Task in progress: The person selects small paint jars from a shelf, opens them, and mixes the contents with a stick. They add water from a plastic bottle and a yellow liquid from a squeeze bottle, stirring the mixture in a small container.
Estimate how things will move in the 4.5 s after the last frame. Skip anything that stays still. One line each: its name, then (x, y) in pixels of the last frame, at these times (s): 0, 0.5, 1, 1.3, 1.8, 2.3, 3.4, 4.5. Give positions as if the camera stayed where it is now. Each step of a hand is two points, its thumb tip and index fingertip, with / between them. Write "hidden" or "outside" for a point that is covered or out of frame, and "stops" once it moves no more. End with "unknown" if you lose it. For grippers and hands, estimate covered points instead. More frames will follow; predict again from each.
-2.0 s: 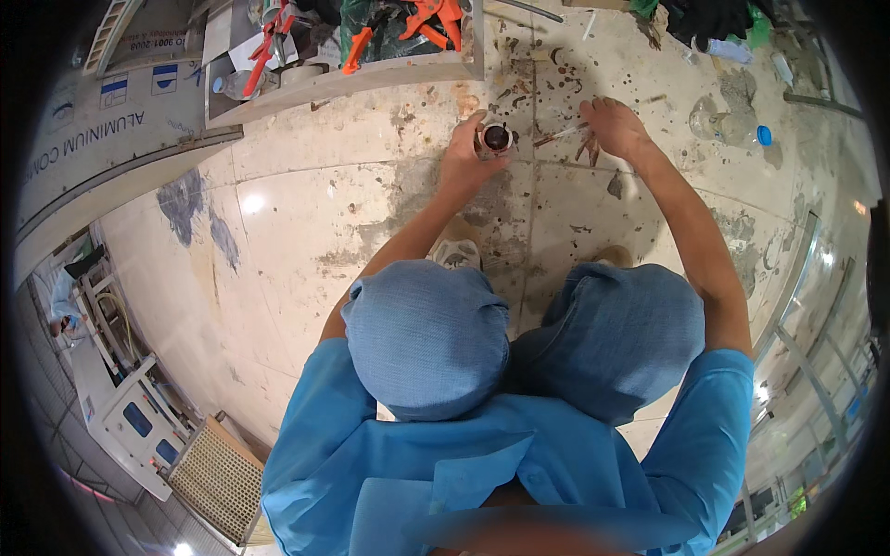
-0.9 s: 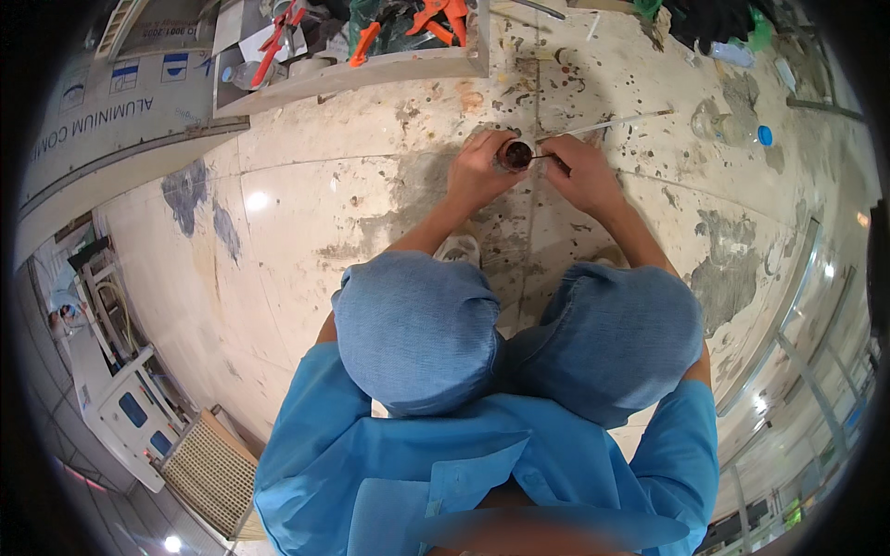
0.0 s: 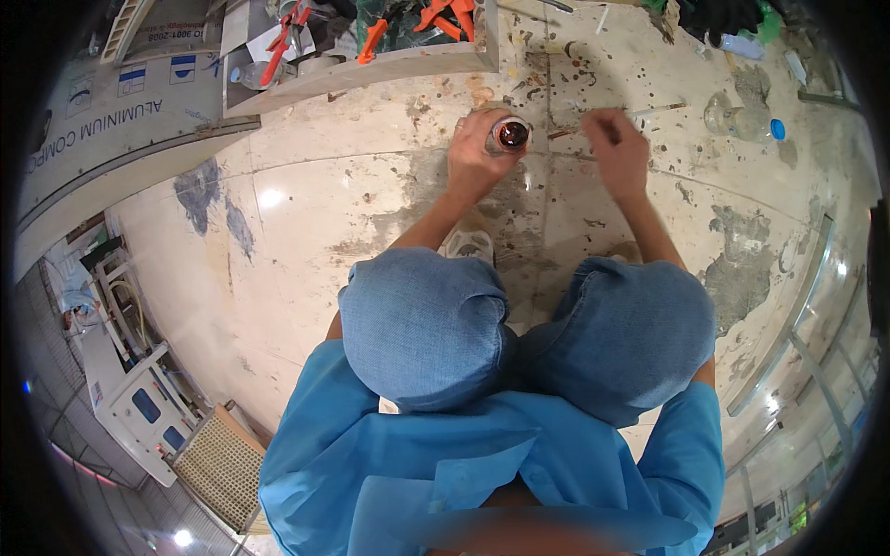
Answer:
small jar of red-brown paint: (510, 135) (496, 134) (496, 144) (495, 146) (497, 140) (496, 135) (502, 139) (508, 142)
long thin stirring stick: (633, 113) (633, 113) (620, 132) (628, 144) (612, 161) (631, 145) (577, 163) (570, 182)
left hand: (519, 149)/(509, 116) (509, 153)/(494, 116) (505, 161)/(494, 125) (506, 165)/(493, 128) (508, 159)/(493, 124) (508, 155)/(490, 119) (512, 158)/(500, 123) (517, 164)/(507, 126)
right hand: (588, 120)/(589, 112) (639, 136)/(634, 121) (626, 131)/(620, 122) (626, 146)/(616, 127) (631, 174)/(628, 156) (643, 135)/(634, 109) (531, 142)/(528, 141) (534, 146)/(528, 140)

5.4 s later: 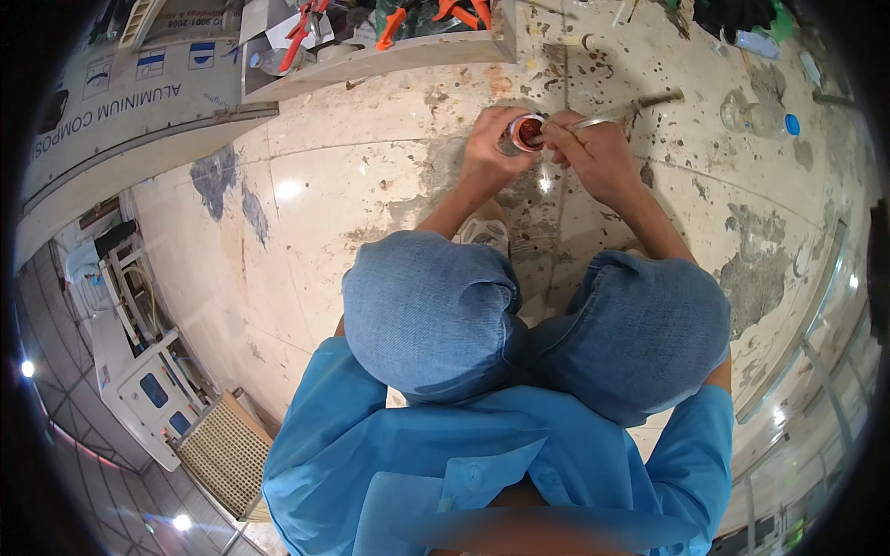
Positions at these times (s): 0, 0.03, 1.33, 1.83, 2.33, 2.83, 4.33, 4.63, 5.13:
right hand: (552, 134)/(547, 135) (552, 133)/(547, 133) (553, 125)/(552, 123) stops

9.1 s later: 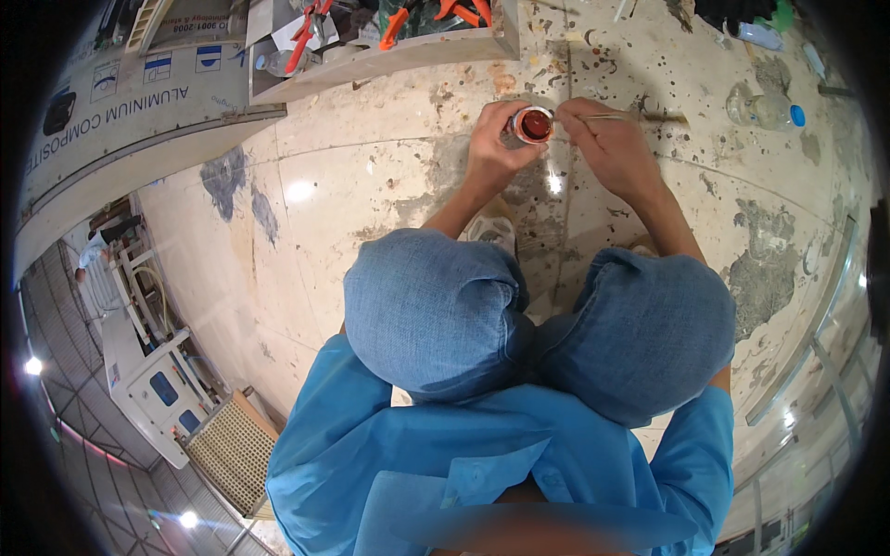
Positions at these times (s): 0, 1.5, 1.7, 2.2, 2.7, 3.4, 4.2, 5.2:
long thin stirring stick: (616, 117) (630, 128) (636, 122) (583, 91) (575, 86) (562, 86) (634, 121) (638, 130)
left hand: (542, 148)/(529, 108) (539, 135)/(520, 97) (543, 138)/(525, 100) (534, 139)/(520, 99) (531, 140)/(520, 104) (525, 144)/(518, 106) (547, 146)/(532, 107) (534, 133)/(513, 95)
right hand: (560, 121)/(557, 119) (568, 117)/(560, 116) (567, 112)/(558, 114) (541, 130)/(540, 120) (544, 120)/(550, 122) (537, 131)/(541, 131) (571, 124)/(564, 128) (573, 118)/(567, 112)

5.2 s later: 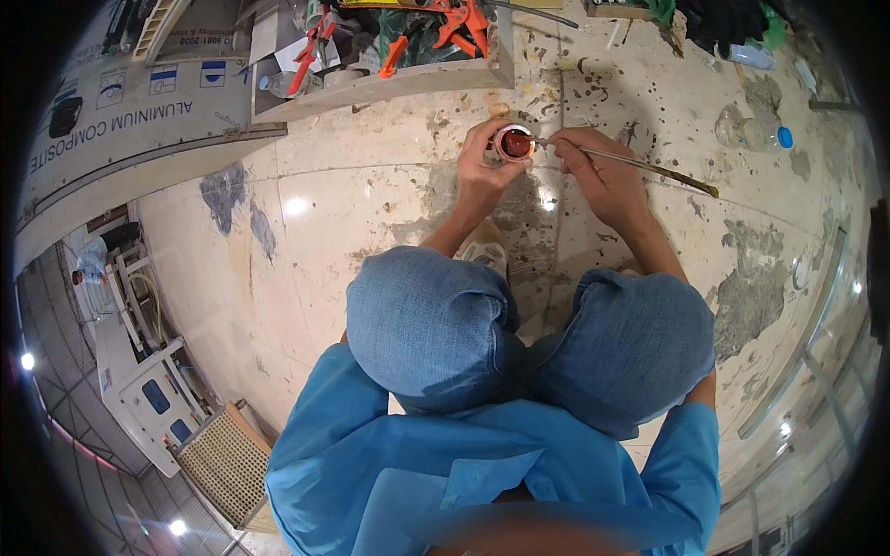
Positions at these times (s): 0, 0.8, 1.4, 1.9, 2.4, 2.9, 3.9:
small jar of red-brown paint: (513, 143) (458, 161) (231, 402) (174, 395) (133, 347) (127, 332) (125, 332)
long thin stirring stick: (626, 160) (623, 153) (214, 359) (162, 358) (126, 328) (124, 331) (129, 358)
grey cabinet door with latch handle: (143, 177) (143, 177) (143, 177) (143, 177) hidden hidden (86, 343)
left hand: (527, 161)/(507, 124) (485, 178)/(451, 138) (246, 395)/(229, 382) (181, 391)/(179, 384) (140, 348)/(136, 338) (134, 337)/(128, 324) (134, 338)/(126, 321)
right hand: (563, 150)/(558, 143) (546, 152)/(525, 121) (298, 211)/(312, 213) (69, 266)/(77, 253) (34, 245)/(37, 241) unknown

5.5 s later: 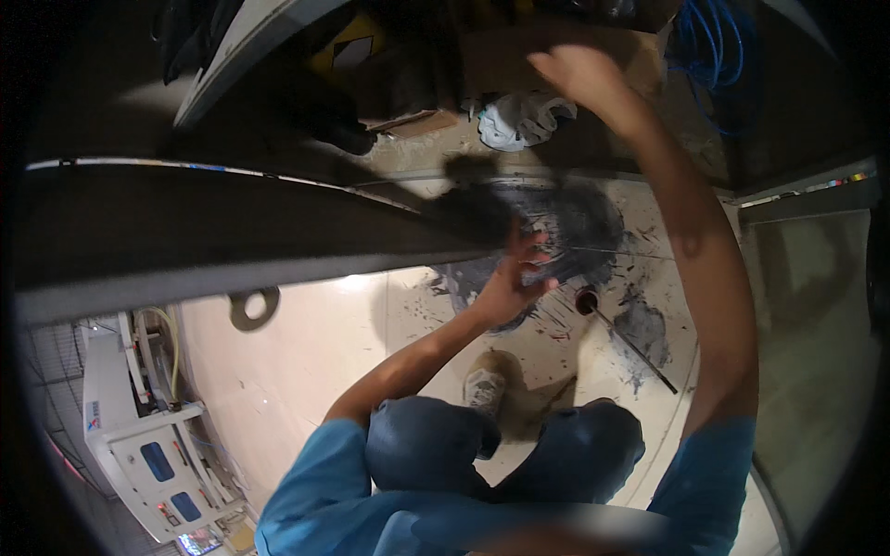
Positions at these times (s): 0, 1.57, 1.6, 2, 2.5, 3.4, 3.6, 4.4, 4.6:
grey cabinet door with lock ring: (222, 236) (291, 369) stops
plastic bottle of yellow liquid: hidden (560, 324) (557, 334) (506, 382) (519, 340) (517, 323) stops
small yellow bottle cap: hidden (629, 326) (624, 337) (570, 395) (594, 351) (595, 368) stops
left hand: (549, 286)/(515, 222) (544, 352)/(558, 280) (536, 361)/(554, 291) (475, 391)/(517, 373) (507, 372)/(532, 321) (518, 348)/(528, 307) stops
right hand: (521, 48)/(542, 42) (602, 313)/(618, 316) (598, 326)/(615, 329) (571, 398)/(570, 385) (580, 348)/(595, 345) (621, 330)/(616, 320) stops

